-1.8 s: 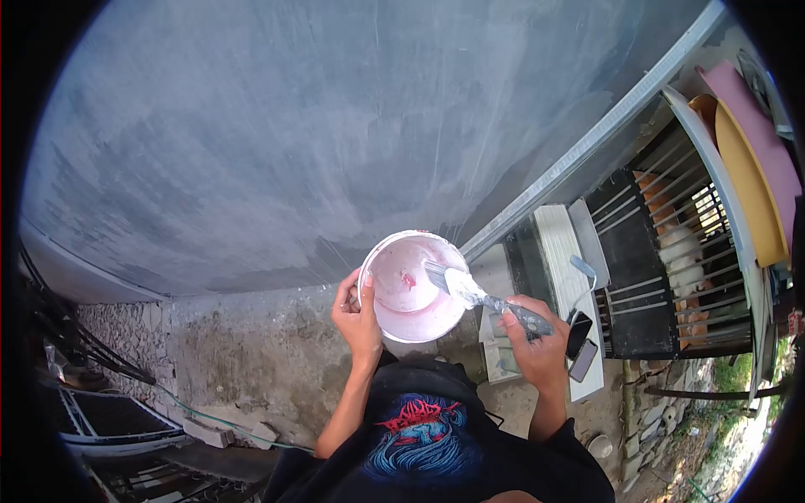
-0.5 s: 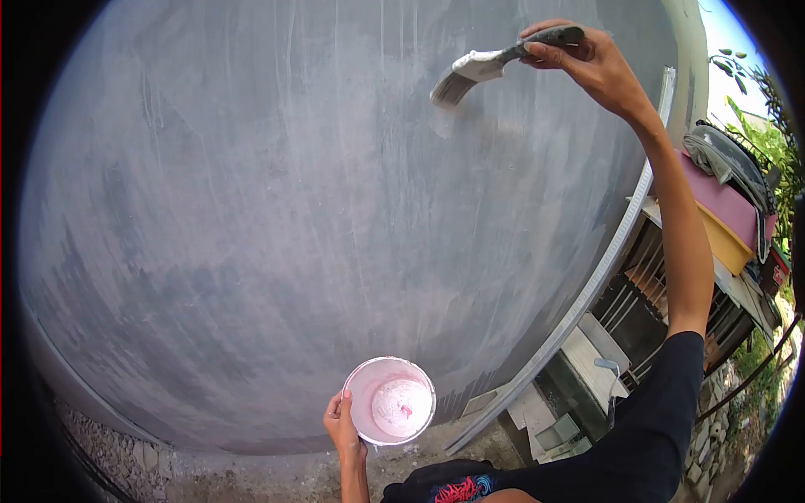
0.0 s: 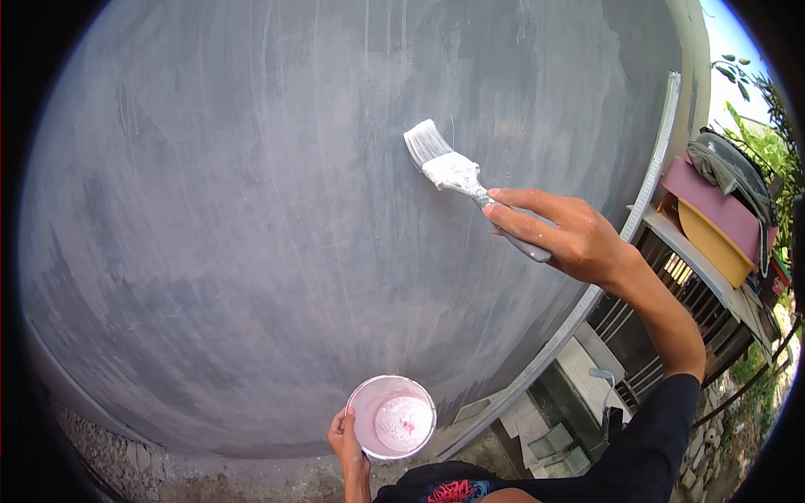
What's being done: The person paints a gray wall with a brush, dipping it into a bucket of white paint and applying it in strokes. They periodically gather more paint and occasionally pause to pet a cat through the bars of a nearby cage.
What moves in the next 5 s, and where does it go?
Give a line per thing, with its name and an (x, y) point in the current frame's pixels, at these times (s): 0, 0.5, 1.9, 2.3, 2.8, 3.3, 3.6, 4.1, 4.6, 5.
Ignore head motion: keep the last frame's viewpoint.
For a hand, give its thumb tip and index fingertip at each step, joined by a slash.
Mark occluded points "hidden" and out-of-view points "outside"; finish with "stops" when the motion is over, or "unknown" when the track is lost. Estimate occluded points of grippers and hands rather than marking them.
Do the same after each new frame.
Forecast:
small white paint bucket: (391, 417) (404, 412) (421, 417) (433, 418) (446, 418) (456, 426) (462, 435) (460, 452) (433, 472) (318, 494)
paintbrush with gray handle: (468, 185) (517, 16) (543, 112) (576, 108) (560, 215) (538, 291) (611, 152) (527, 320) (522, 270) (436, 406)
left hand: (350, 411)/(354, 408) (363, 405)/(367, 403) (382, 413)/(383, 411) (394, 412)/(395, 411) (407, 414)/(407, 411) (418, 422)/(417, 420) (425, 434)/(422, 431) (423, 455)/(418, 451) (391, 475)/(390, 471) (275, 489)/(280, 484)
right hand: (512, 229)/(487, 209) (565, 19)/(559, 1) (574, 121)/(563, 99) (597, 133)/(587, 115) (632, 77)/(629, 59) (560, 309)/(552, 301) (621, 181)/(619, 163) (547, 338)/(537, 330) (540, 305)/(534, 290) (451, 418)/(443, 406)

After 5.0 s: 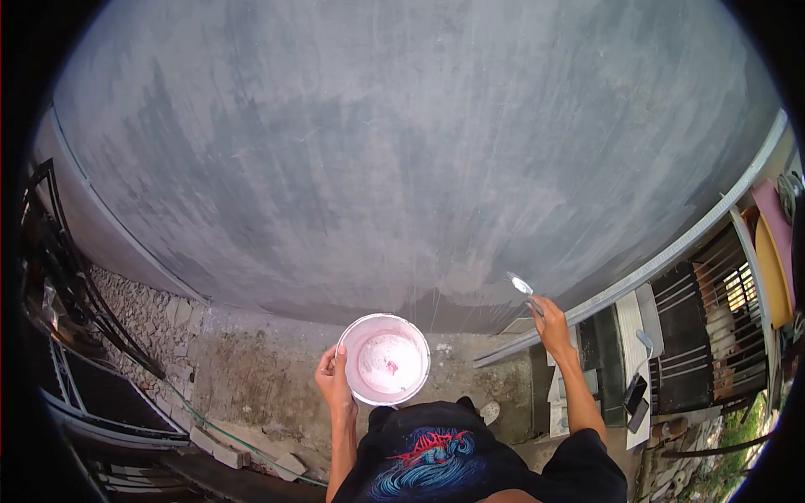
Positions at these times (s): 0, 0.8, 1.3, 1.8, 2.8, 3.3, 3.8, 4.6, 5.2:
small white paint bucket: (384, 360) (268, 322) (251, 317) (265, 309) (238, 280) stops
paintbrush with gray handle: (527, 292) (283, 349) (272, 321) (332, 283) (234, 111) (217, 66) outside (218, 68) (186, 56)
left hand: (339, 347)/(342, 343) (234, 323)/(225, 308) (220, 321)/(211, 306) (225, 305)/(226, 298) (210, 270)/(215, 270) stops
right hand: (535, 309)/(535, 293) (322, 370)/(294, 361) (302, 335)/(288, 313) (373, 263)/(372, 259) (246, 115)/(239, 103) (230, 93)/(215, 86) outside (231, 90)/(213, 77) (195, 51)/(186, 40)

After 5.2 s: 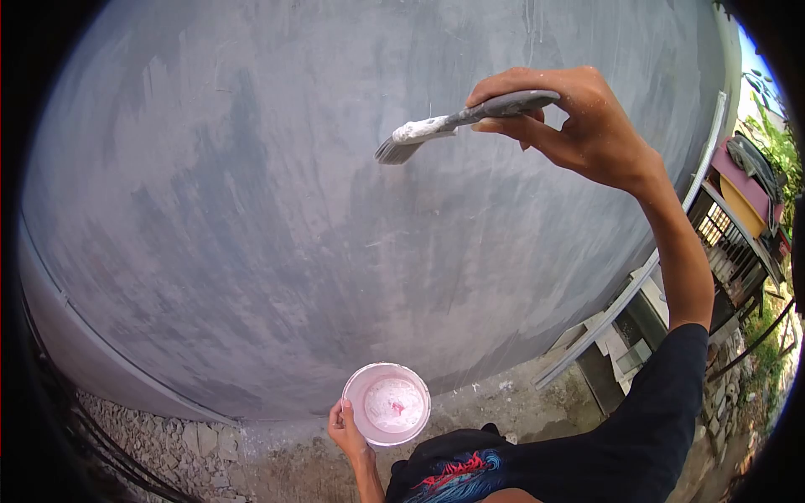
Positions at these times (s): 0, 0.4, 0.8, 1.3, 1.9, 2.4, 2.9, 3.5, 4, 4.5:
paintbrush with gray handle: (453, 122) hidden hidden hidden hidden hidden (444, 265) (481, 270) (467, 324) (457, 275)
right hand: (490, 123)/(470, 96) outside outside outside outside (407, 47)/(403, 33) (471, 281)/(458, 276) (505, 296)/(495, 286) (490, 350)/(476, 342) (479, 317)/(466, 300)

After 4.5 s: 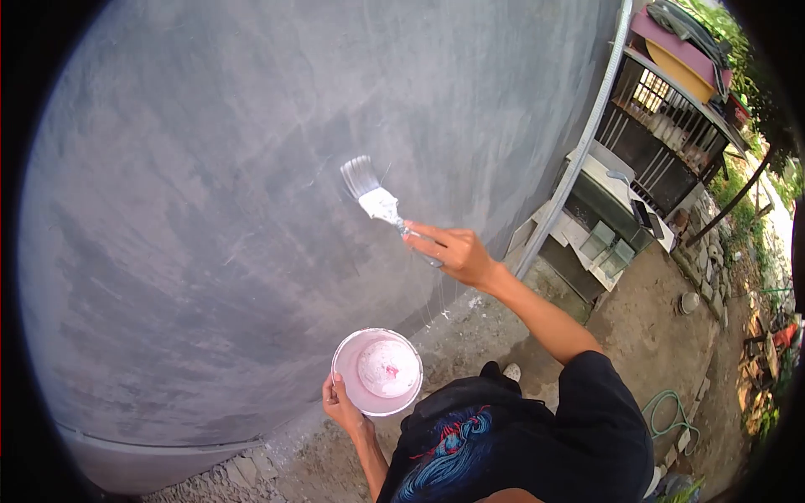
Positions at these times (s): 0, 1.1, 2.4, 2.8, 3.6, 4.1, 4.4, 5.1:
small white paint bucket: (377, 372) (676, 285) (641, 173) (641, 171) (643, 172) (645, 176) (649, 176) (619, 157)
paintbrush with gray handle: (390, 215) (712, 285) (651, 178) (649, 174) (649, 173) (651, 177) (654, 175) (638, 137)
left hand: (339, 375)/(341, 369) (665, 254)/(654, 256) (628, 156)/(620, 159) (630, 155)/(622, 158) (633, 156)/(624, 161) (636, 161)/(626, 167) (639, 161)/(630, 167) (603, 143)/(591, 147)
right hand: (430, 250)/(409, 238) (718, 289)/(715, 284) (677, 184)/(675, 184) (678, 135)/(682, 138) (676, 124)/(682, 135) (676, 124)/(683, 134) (678, 124)/(686, 135) (647, 136)/(636, 132)

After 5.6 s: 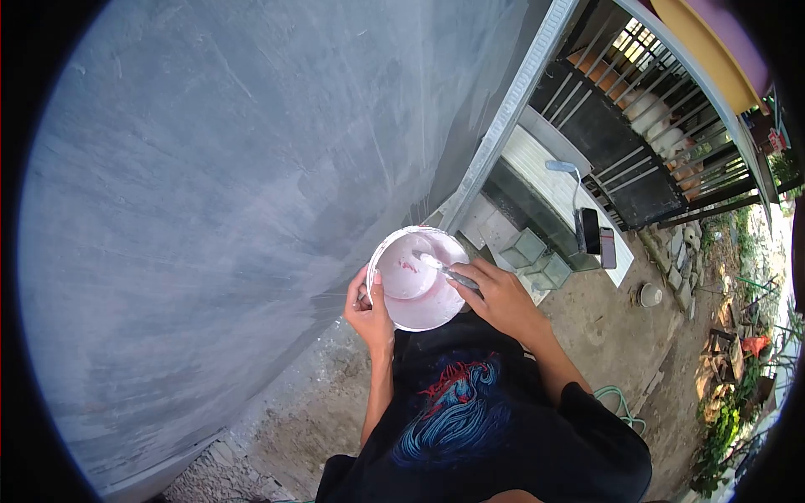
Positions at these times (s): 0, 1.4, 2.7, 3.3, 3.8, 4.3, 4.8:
small white paint bucket: (418, 278) (467, 214) (541, 220) (531, 224) stops
paintbrush with gray handle: (447, 270) (593, 155) (582, 39) (551, 78) (513, 149) (523, 113) (526, 111)
left hand: (375, 276)/(367, 267) (429, 209)/(426, 208) (512, 211)/(498, 208) (500, 216)/(488, 214) stops
right hand: (457, 289)/(458, 272) (612, 189)/(603, 179) (606, 63)/(591, 60) (570, 90)/(560, 96) (525, 151)/(525, 159) (540, 125)/(534, 135) (542, 121)/(537, 130)

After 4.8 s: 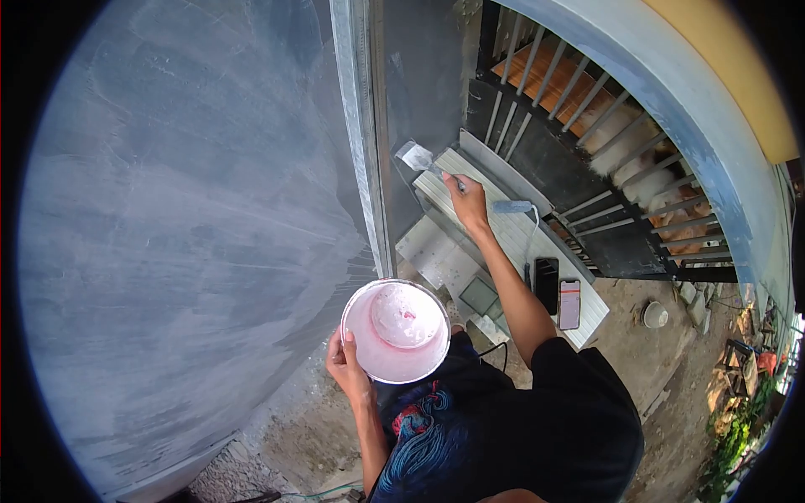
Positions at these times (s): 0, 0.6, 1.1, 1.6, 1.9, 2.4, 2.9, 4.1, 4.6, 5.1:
small white paint bucket: (395, 331) (398, 331) (393, 332) (388, 332) (390, 332) (394, 330) (388, 329) (268, 363) (265, 373) (270, 371)
paintbrush with gray handle: (429, 165) (424, 202) (417, 173) (415, 165) (415, 191) (418, 161) (424, 209) (287, 361) (304, 390) (306, 389)
left hand: (347, 333)/(349, 324) (350, 332)/(351, 321) (345, 333)/(348, 322) (340, 334)/(342, 325) (344, 334)/(345, 323) (345, 329)/(348, 320) (339, 331)/(341, 320) (265, 374)/(253, 364) (241, 371)/(239, 361) (241, 368)/(244, 358)
right hand: (447, 176)/(448, 182) (437, 209)/(445, 215) (436, 187)/(436, 194) (430, 184)/(435, 185) (430, 211)/(435, 200) (441, 188)/(445, 178) (435, 215)/(443, 215) (310, 373)/(293, 363) (318, 407)/(329, 395) (327, 408)/(332, 402)

